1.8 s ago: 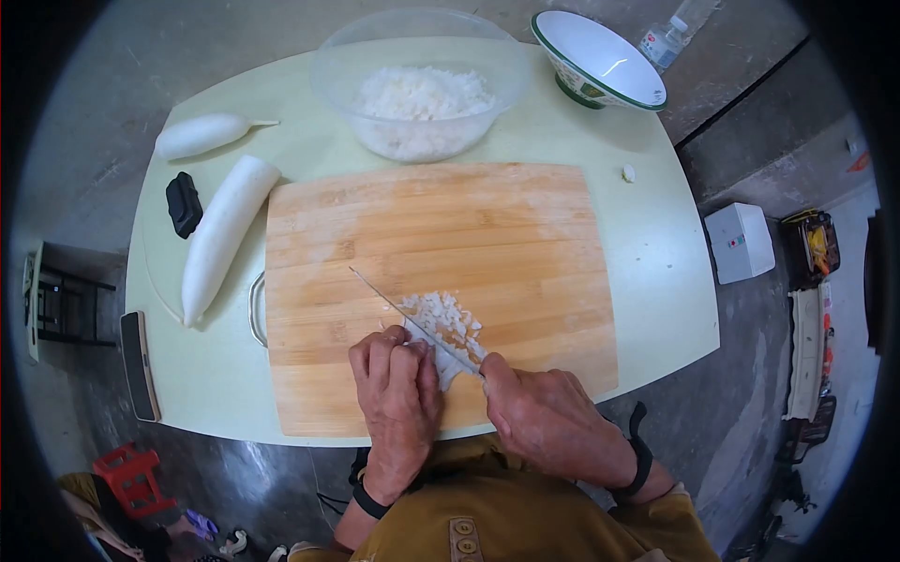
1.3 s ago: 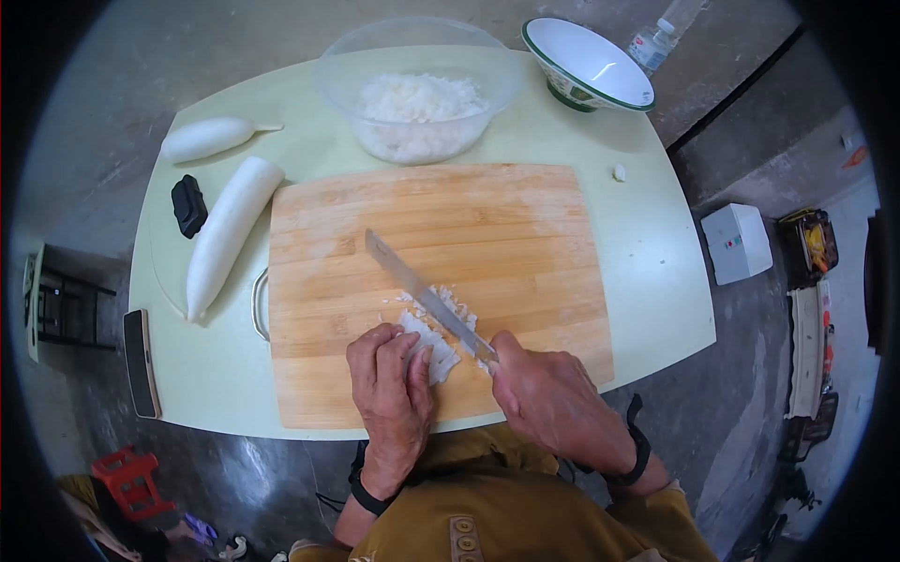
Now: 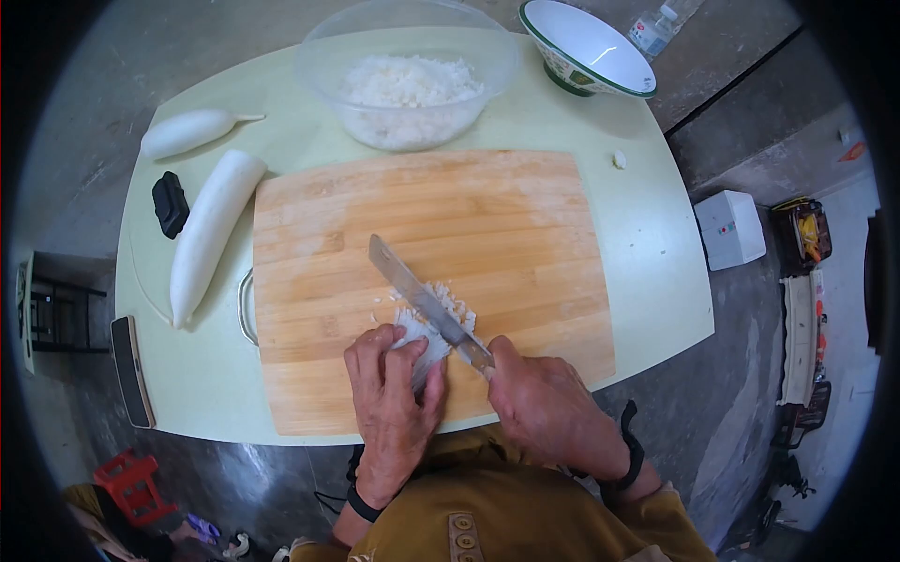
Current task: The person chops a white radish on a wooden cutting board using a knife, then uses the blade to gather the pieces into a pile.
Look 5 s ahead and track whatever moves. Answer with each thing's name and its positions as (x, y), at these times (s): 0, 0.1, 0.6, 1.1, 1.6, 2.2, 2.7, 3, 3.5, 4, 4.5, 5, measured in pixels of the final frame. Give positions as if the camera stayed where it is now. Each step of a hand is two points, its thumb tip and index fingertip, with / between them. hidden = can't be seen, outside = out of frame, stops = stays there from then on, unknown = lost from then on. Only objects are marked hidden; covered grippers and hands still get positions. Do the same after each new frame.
steel kitchen knife: (432, 308) (444, 291) (427, 302) (434, 283) (422, 280) (431, 334) (422, 290) (414, 330) (393, 322) (407, 336) (397, 304) (407, 340)
right hand: (493, 387)/(499, 372) (498, 375)/(508, 361) (484, 386)/(497, 361) (490, 368)/(503, 349) (478, 359)/(491, 338) (494, 417)/(500, 392) (478, 381)/(490, 356) (489, 403)/(492, 386) (474, 382)/(477, 366) (491, 401)/(493, 383) (467, 372)/(468, 354) (492, 408)/(493, 388)

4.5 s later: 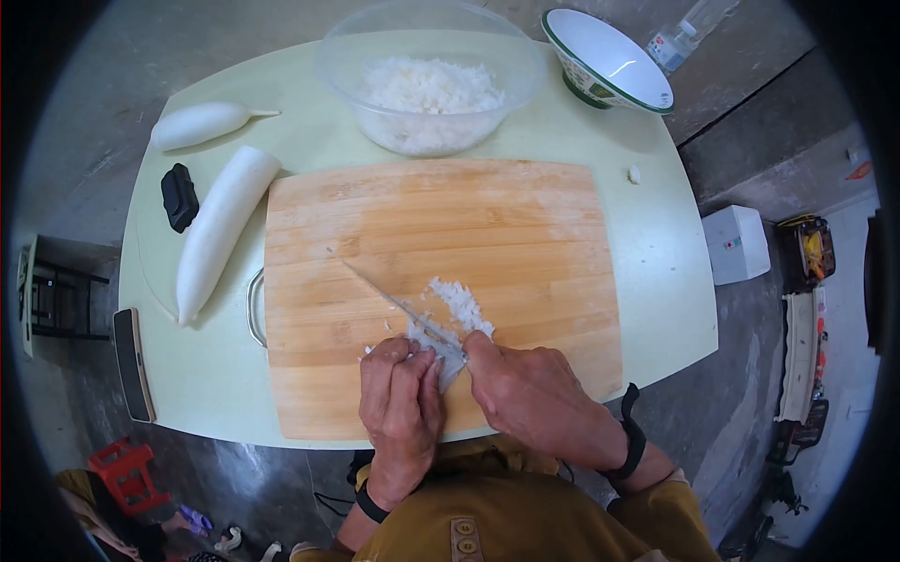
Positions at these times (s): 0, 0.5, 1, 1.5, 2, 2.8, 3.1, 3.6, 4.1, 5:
steel kitchen knife: (412, 312) (421, 350) (411, 309) (434, 349) (422, 312) (414, 338) (431, 310) (409, 336) (411, 314) (415, 316)
cut white radish pieces: (446, 358) (444, 372) (442, 362) (427, 351) (434, 355) (444, 352) (437, 364) stops
left hand: (430, 366)/(427, 357) (422, 367)/(420, 362) (432, 369)/(419, 357) (438, 378)/(428, 366) (438, 376)/(427, 364) (429, 370)/(426, 363) (431, 374)/(422, 364) (415, 363)/(408, 353) stops
right hand: (479, 383)/(482, 366) (503, 419)/(506, 400) (476, 385)/(485, 364) (503, 421)/(506, 404) (481, 392)/(490, 372) (483, 419)/(488, 394) (493, 395)/(498, 375) (488, 402)/(488, 375) (484, 379)/(491, 363) (489, 378)/(499, 357)

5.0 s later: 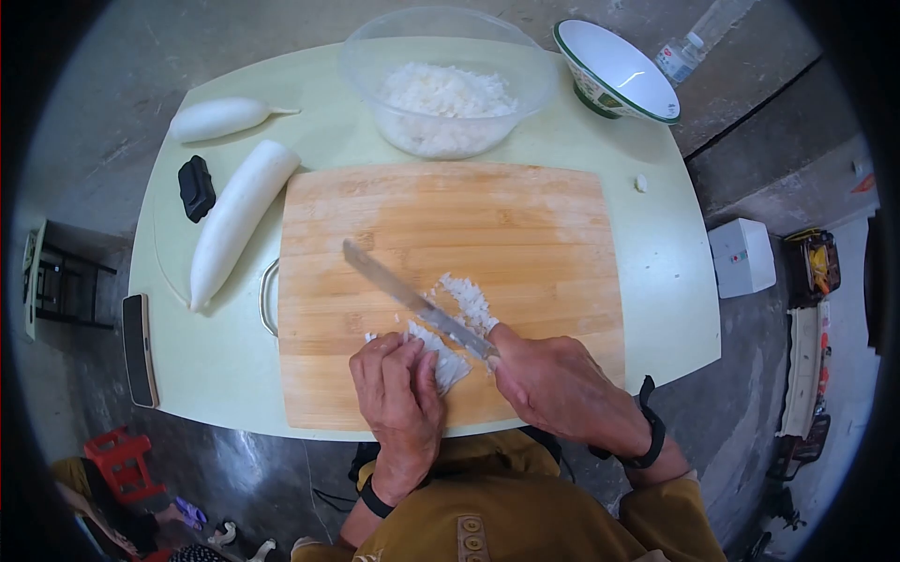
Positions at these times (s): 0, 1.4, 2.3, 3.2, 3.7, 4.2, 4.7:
steel kitchen knife: (426, 309) (418, 326) (422, 307) (418, 313) (417, 318) (432, 302) (420, 307)
left hand: (422, 353)/(415, 344) (422, 358)/(415, 349) (400, 358)/(396, 348) (425, 366)/(407, 342) (417, 357)/(408, 345) stops

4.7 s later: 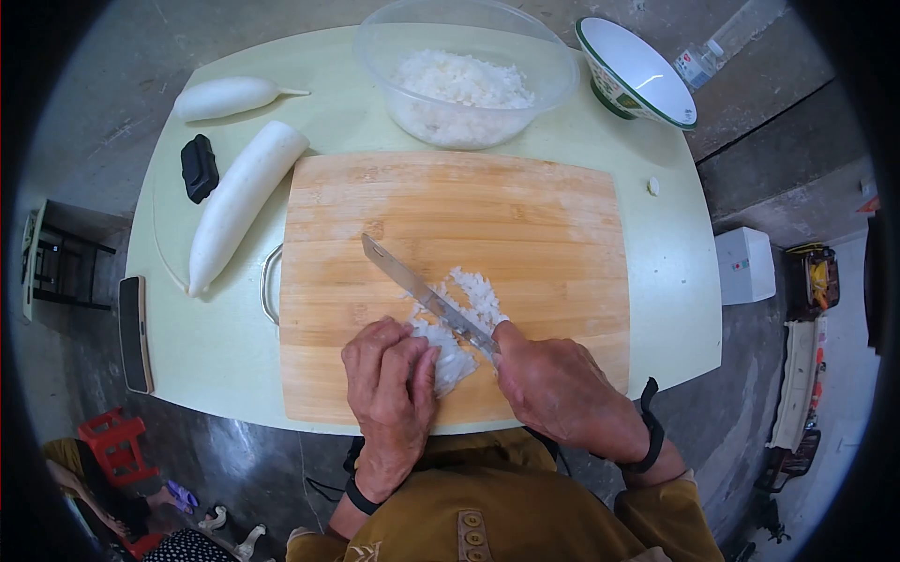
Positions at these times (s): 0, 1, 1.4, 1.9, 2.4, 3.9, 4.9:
steel kitchen knife: (432, 301) (431, 288) (443, 282) (431, 287) (439, 335) (452, 289) (460, 314)
left hand: (425, 350)/(418, 343) (431, 351)/(421, 343) (431, 352)/(422, 344) (427, 349)/(422, 343) (430, 355)/(429, 343) (427, 354)/(425, 347) (452, 378)/(438, 348)
right hand: (502, 373)/(513, 354) (489, 365)/(498, 350) (502, 354)/(512, 343) (490, 359)/(501, 347) (510, 418)/(513, 390) (512, 362)/(520, 352) (518, 395)/(529, 378)

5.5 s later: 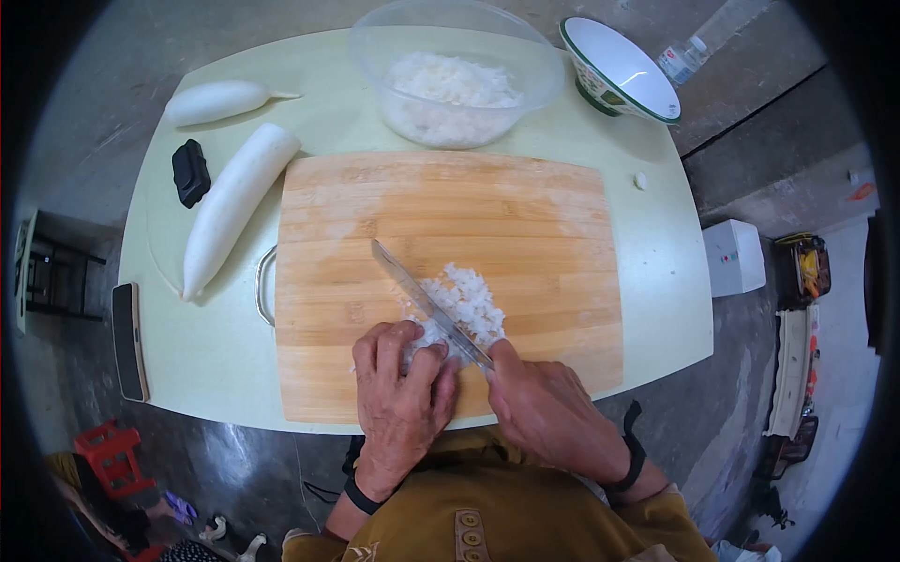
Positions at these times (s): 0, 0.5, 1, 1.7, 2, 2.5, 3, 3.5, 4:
steel kitchen knife: (436, 312) (448, 305) (439, 320) (436, 310) (424, 295) (433, 312) (445, 285) (426, 300) (439, 329)
right hand: (493, 393)/(504, 372) (509, 389)/(520, 370) (492, 400)/(504, 378) (501, 390)/(509, 366) (488, 371)/(495, 351) (503, 386)/(513, 370) (500, 366)/(512, 350) (493, 373)/(500, 356) (512, 400)/(519, 381)

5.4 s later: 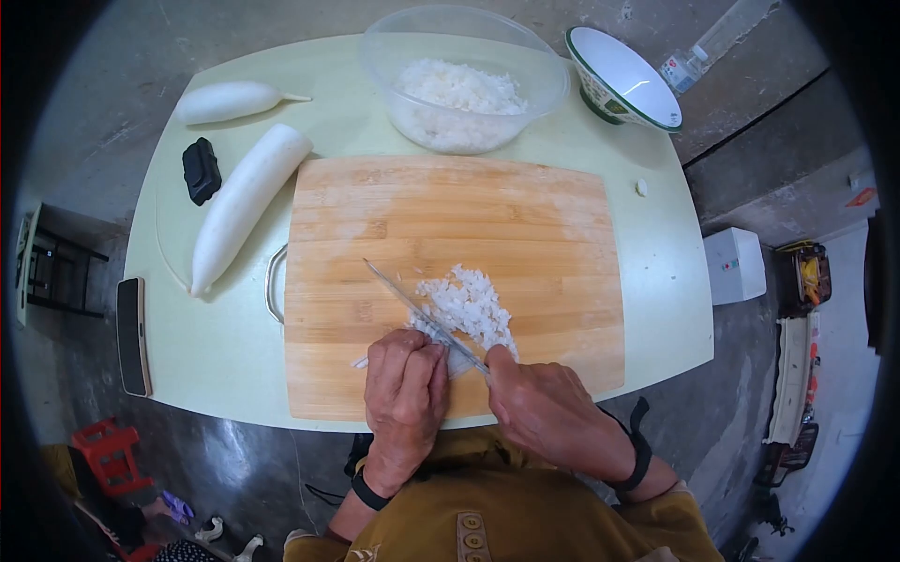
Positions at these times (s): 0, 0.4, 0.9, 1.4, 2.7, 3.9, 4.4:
steel kitchen knife: (433, 322) (446, 298) (443, 336) (421, 308) (415, 294) (456, 302) (447, 320)
cut white radish pieces: (451, 351) (447, 352) (449, 356) (449, 357) (445, 361) (437, 348) (433, 344)
left hand: (435, 354)/(434, 349) (435, 357)/(431, 351) (434, 353)/(432, 350) (436, 360)/(435, 351) (450, 379)/(438, 354) (450, 379)/(439, 351) (438, 369)/(438, 362)
right hand: (494, 400)/(501, 381) (506, 378)/(516, 361) (508, 415)/(519, 395) (480, 387)/(489, 367) (469, 361)/(480, 340) (513, 370)/(523, 357) (508, 393)/(519, 380)

